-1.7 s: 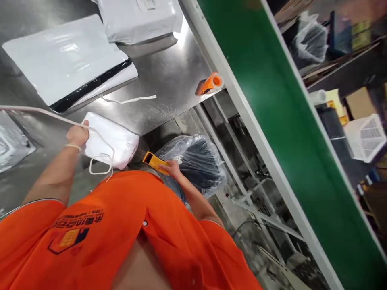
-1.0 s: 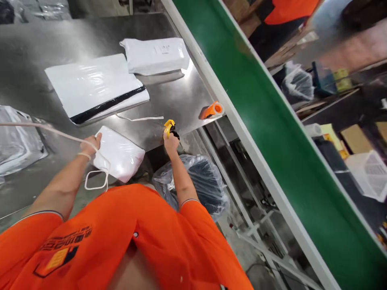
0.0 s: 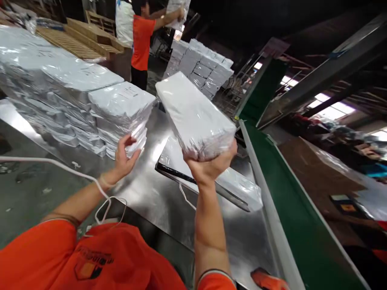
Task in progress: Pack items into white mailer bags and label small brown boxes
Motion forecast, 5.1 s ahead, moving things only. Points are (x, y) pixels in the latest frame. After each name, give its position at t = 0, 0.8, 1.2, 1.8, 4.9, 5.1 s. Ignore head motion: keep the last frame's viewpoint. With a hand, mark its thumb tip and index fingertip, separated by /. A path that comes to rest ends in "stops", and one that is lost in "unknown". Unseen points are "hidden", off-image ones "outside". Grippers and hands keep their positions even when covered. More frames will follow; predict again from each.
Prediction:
white wrapped parcel: (237, 187) (237, 187) (237, 187) (238, 182) (162, 189) (164, 191)
left hand: (140, 151)/(133, 135) (80, 165)/(69, 154) (141, 170)/(142, 168) (169, 189)/(174, 189) (165, 191)/(168, 179) (167, 187)/(163, 184)

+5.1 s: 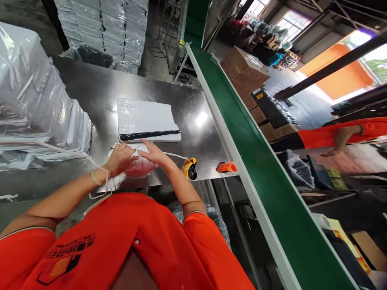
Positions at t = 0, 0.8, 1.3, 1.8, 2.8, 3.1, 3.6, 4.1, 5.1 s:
white wrapped parcel: (137, 162) (133, 158) (131, 156) (135, 156) (131, 161) (130, 162) (128, 162) (131, 159) (138, 153)
yellow tape dispenser: (190, 168) (190, 168) (190, 168) (192, 167) (147, 150) (149, 153) (149, 157) (143, 153) (161, 170)
left hand: (138, 157)/(133, 157) (133, 159)/(130, 155) (132, 158)/(125, 164) (134, 146)/(129, 142) (130, 144)/(134, 140) (127, 135)/(132, 145) (102, 132)/(100, 135) unknown

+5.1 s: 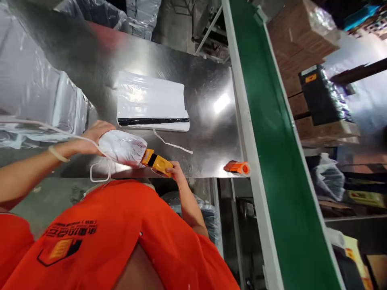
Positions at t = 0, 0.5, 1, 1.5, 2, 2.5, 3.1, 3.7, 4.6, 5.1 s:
white wrapped parcel: (123, 148) (110, 159) (121, 161) (134, 164) (158, 175) (145, 167) (135, 158) (127, 150) (111, 144) (117, 145)
yellow tape dispenser: (158, 164) (112, 157) (138, 170) (165, 182) (179, 187) (156, 184) (170, 185) (170, 181) (150, 163) (161, 153)
left hand: (113, 153)/(116, 132) (103, 156)/(104, 129) (104, 156)/(115, 138) (107, 162)/(121, 136) (140, 170)/(151, 138) (129, 164)/(147, 135) (124, 158)/(137, 140) (106, 147)/(113, 124) (83, 142)/(93, 123) (94, 144)/(98, 115)
right hand: (164, 167)/(165, 169) (124, 156)/(132, 164) (142, 173)/(152, 177) (164, 182)/(167, 184) (183, 188)/(182, 189) (156, 169)/(158, 175) (174, 176)/(169, 178) (173, 186)/(183, 190) (149, 161)/(155, 166) (151, 155)/(153, 158)

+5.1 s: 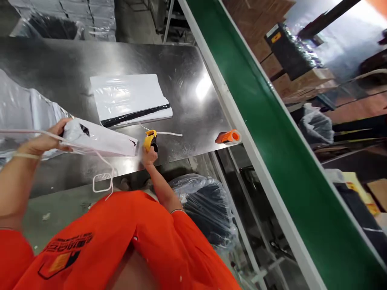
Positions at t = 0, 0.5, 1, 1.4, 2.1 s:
white wrapped parcel: (100, 139) (104, 150) (126, 136) (125, 145) (122, 148)
yellow tape dispenser: (151, 142) (149, 142) (146, 142) (164, 140) (126, 153)
left hand: (81, 146)/(80, 122) (105, 145)/(118, 144) (138, 151)/(114, 124) (127, 162)/(128, 140) (133, 164)/(130, 154)

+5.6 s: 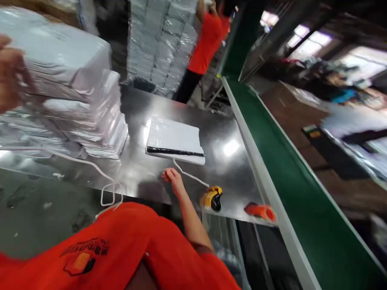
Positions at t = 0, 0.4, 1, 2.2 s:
thin white strip: (189, 175) (189, 175) (192, 175) (186, 167)
right hand: (163, 169)/(164, 173) (160, 181)/(160, 182) (181, 181)/(181, 178) (182, 175)/(181, 174)

